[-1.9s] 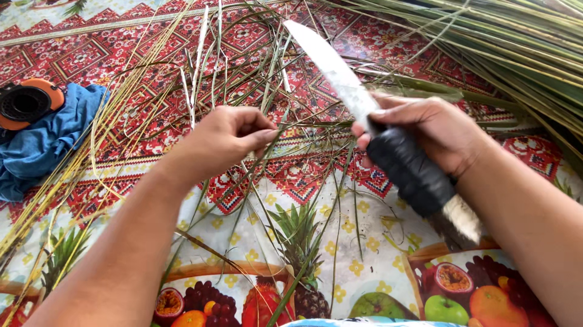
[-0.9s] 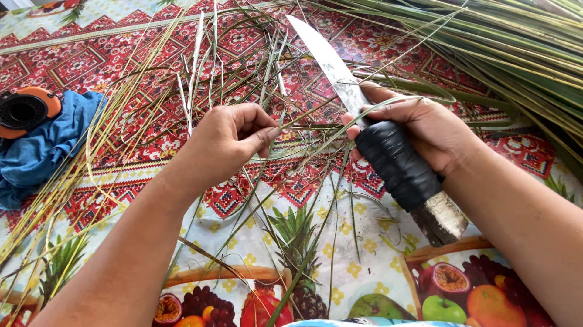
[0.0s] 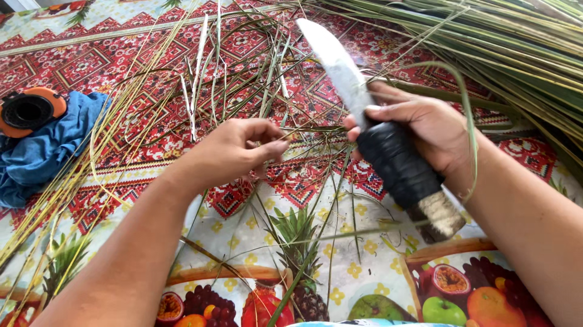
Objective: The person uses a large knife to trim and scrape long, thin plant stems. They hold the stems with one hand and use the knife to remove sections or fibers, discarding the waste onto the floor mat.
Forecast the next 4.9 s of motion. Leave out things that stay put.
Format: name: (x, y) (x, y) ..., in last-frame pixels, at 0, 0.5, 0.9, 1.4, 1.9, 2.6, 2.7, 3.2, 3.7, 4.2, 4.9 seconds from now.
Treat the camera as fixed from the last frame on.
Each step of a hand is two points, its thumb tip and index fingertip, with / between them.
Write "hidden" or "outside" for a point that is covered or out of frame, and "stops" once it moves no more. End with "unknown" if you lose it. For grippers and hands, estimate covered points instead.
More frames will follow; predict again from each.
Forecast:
large knife with black-wrapped handle: (375, 133) (344, 166) (350, 162) (354, 156) (358, 159) (355, 155) (357, 152) (380, 128) (386, 121) (400, 108) (352, 169)
long thin palm leaf stem: (291, 133) (304, 132) (308, 128) (309, 122) (307, 121) (309, 124) (311, 122) (296, 125) (270, 135) (258, 143) (298, 137)
left hand: (285, 146)/(285, 150) (297, 137)/(311, 136) (300, 133)/(316, 126) (299, 132)/(312, 127) (295, 130)/(310, 127) (301, 134)/(316, 133) (299, 131)/(314, 130) (275, 135)/(289, 136) (253, 146)/(263, 149) (239, 152)/(248, 153) (287, 140)/(294, 152)
right hand: (372, 109)/(358, 82) (338, 141)/(308, 113) (343, 139)/(317, 118) (352, 134)/(328, 111) (350, 137)/(322, 114) (347, 133)/(318, 112) (355, 133)/(337, 108) (385, 104)/(372, 80) (381, 101)/(367, 77) (400, 91)/(394, 73) (349, 153)/(312, 125)

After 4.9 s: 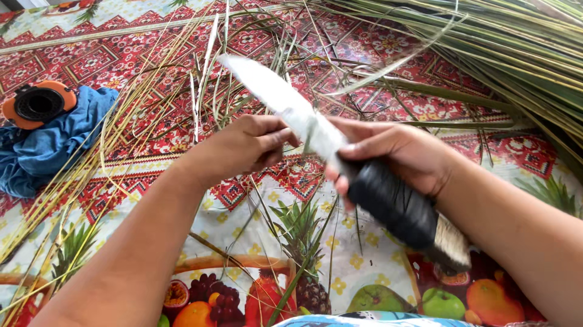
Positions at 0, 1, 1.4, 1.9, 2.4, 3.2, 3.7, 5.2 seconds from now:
large knife with black-wrapped handle: (353, 167) (375, 140) (344, 179) (367, 138) (372, 133) (395, 108) (397, 108) (346, 171)
long thin palm leaf stem: (299, 134) (299, 127) (298, 138) (296, 128) (292, 125) (257, 126) (243, 135) (306, 137)
left hand: (288, 137)/(295, 149) (290, 131)/(297, 146) (290, 138)/(301, 149) (290, 134)/(298, 147) (280, 134)/(287, 147) (241, 138)/(249, 147) (232, 143)/(238, 151) (305, 138)/(311, 142)
right hand: (350, 150)/(313, 122) (374, 115)/(346, 85) (337, 157)/(303, 119) (363, 117)/(339, 91) (372, 113)/(349, 87) (400, 88)/(392, 59) (399, 91)/(396, 62) (343, 149)/(323, 121)

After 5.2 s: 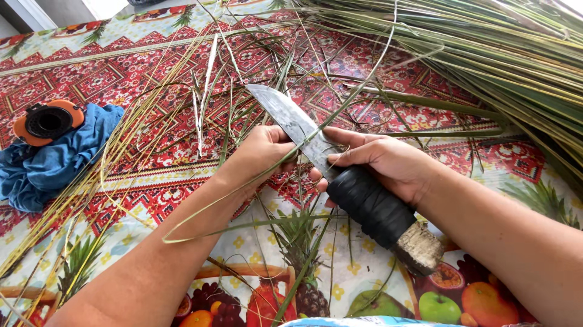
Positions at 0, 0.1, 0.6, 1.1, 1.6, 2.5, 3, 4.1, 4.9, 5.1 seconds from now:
large knife with black-wrapped handle: (340, 178) (341, 173) (380, 129) (408, 102) (360, 156) (366, 138) (377, 130) (392, 124) (370, 155) (361, 172)
long thin palm leaf stem: (301, 145) (303, 147) (292, 140) (252, 127) (273, 130) (294, 133) (287, 132) (269, 138) (276, 120) (311, 148)
left hand: (300, 147)/(305, 150) (301, 150)/(305, 155) (277, 146)/(279, 150) (241, 143)/(246, 147) (273, 137)/(270, 143) (288, 134)/(295, 138) (284, 140)/(283, 147) (263, 143)/(259, 151) (271, 118)/(276, 123) (304, 145)/(305, 148)
right hand: (336, 157)/(317, 130) (338, 153)/(330, 127) (377, 109)/(364, 86) (406, 84)/(396, 61) (357, 136)/(336, 120) (363, 118)/(349, 103) (372, 111)/(360, 90) (386, 97)/(383, 88) (349, 134)/(341, 118) (338, 156)/(323, 120)

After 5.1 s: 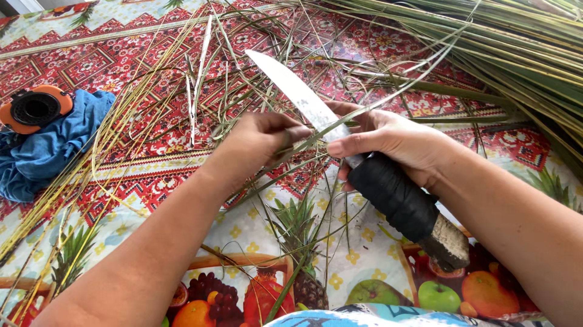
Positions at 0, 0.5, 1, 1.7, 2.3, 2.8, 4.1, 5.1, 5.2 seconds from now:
large knife with black-wrapped handle: (361, 163) (366, 163) (372, 139) (365, 148) (366, 149) (370, 149) (371, 154) stops
long thin palm leaf stem: (310, 139) (318, 144) (316, 143) (182, 34) hidden hidden hidden hidden hidden
bunch of stripped yellow stems: (91, 156) (91, 156) (91, 156) (91, 156) (91, 156) (91, 156) (162, 60) (123, 118) (122, 116)
left hand: (302, 136)/(303, 139) (306, 139)/(311, 142) (309, 130)/(310, 134) (186, 32)/(184, 34) (186, 41)/(198, 33) (207, 51)/(213, 46) (168, 66)/(157, 61) (138, 128)/(120, 120) (136, 122)/(121, 116)
right hand: (337, 147)/(322, 109) (337, 143)/(318, 123) (351, 117)/(350, 124) (337, 132)/(332, 119) (335, 134)/(330, 122) (340, 134)/(336, 122) (338, 141)/(334, 126) stops

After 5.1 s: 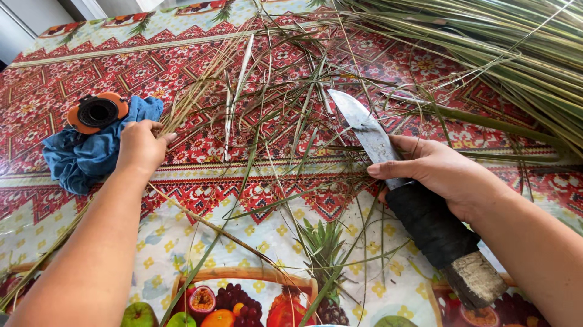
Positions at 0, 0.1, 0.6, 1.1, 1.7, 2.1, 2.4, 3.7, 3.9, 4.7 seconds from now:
large knife with black-wrapped handle: (403, 187) (402, 188) (402, 187) (412, 182) (436, 164) (426, 179) (427, 180) (430, 169) (438, 160) (476, 143)
bunch of stripped yellow stems: (164, 129) (163, 127) (171, 107) (175, 100) (145, 154) (139, 164) (148, 150) stops
left hand: (174, 137)/(159, 127) (173, 131)/(160, 124) (177, 111)/(164, 112) (194, 102)/(173, 90) (329, 93)/(324, 90) (208, 128)/(194, 114) (169, 147)/(157, 143) (265, 88)/(261, 82) (337, 73)/(334, 69) (429, 80)/(433, 73)
right hand: (370, 172)/(368, 155) (369, 169)/(369, 154) (371, 171)/(366, 152) (391, 144)/(392, 134) (421, 127)/(422, 106) (405, 150)/(403, 128) (405, 150)/(404, 131) (414, 139)/(410, 113) (428, 133)/(424, 106) (465, 112)/(454, 92)

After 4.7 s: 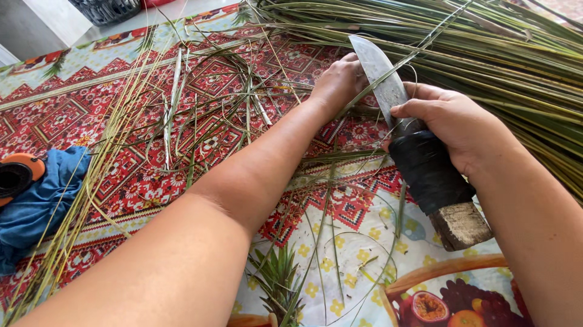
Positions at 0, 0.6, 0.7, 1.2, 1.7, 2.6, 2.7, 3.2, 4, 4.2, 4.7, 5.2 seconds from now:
large knife with black-wrapped handle: (410, 138) (403, 132) (410, 123) (357, 181) (349, 190) (325, 157) (331, 157) (346, 176) (356, 165) (351, 184) (358, 155) (344, 215)
long green palm leaf: (364, 111) (339, 122) (331, 120) (280, 125) (278, 125) (314, 182) (306, 180) (290, 159) (293, 161) (288, 162) (303, 167) (284, 176)
left hand: (366, 77)/(369, 69) (312, 95)/(313, 97) (292, 87)/(296, 91) (237, 100)/(241, 95) (234, 94)/(242, 86) (309, 177)/(321, 179) (299, 171)/(310, 171) (273, 158)/(290, 151) (282, 172)/(286, 168) (279, 168)/(286, 161) (282, 193)/(292, 192) (273, 184)/(277, 181)
right hand: (393, 109)/(382, 90) (388, 94)/(380, 94) (399, 85)/(383, 85) (324, 173)/(332, 160) (315, 188)/(316, 172) (296, 144)/(303, 148) (298, 137)/(301, 141) (304, 153)/(298, 165) (313, 139)/(313, 143) (304, 158)/(310, 168) (323, 127)/(333, 128) (298, 197)/(276, 183)

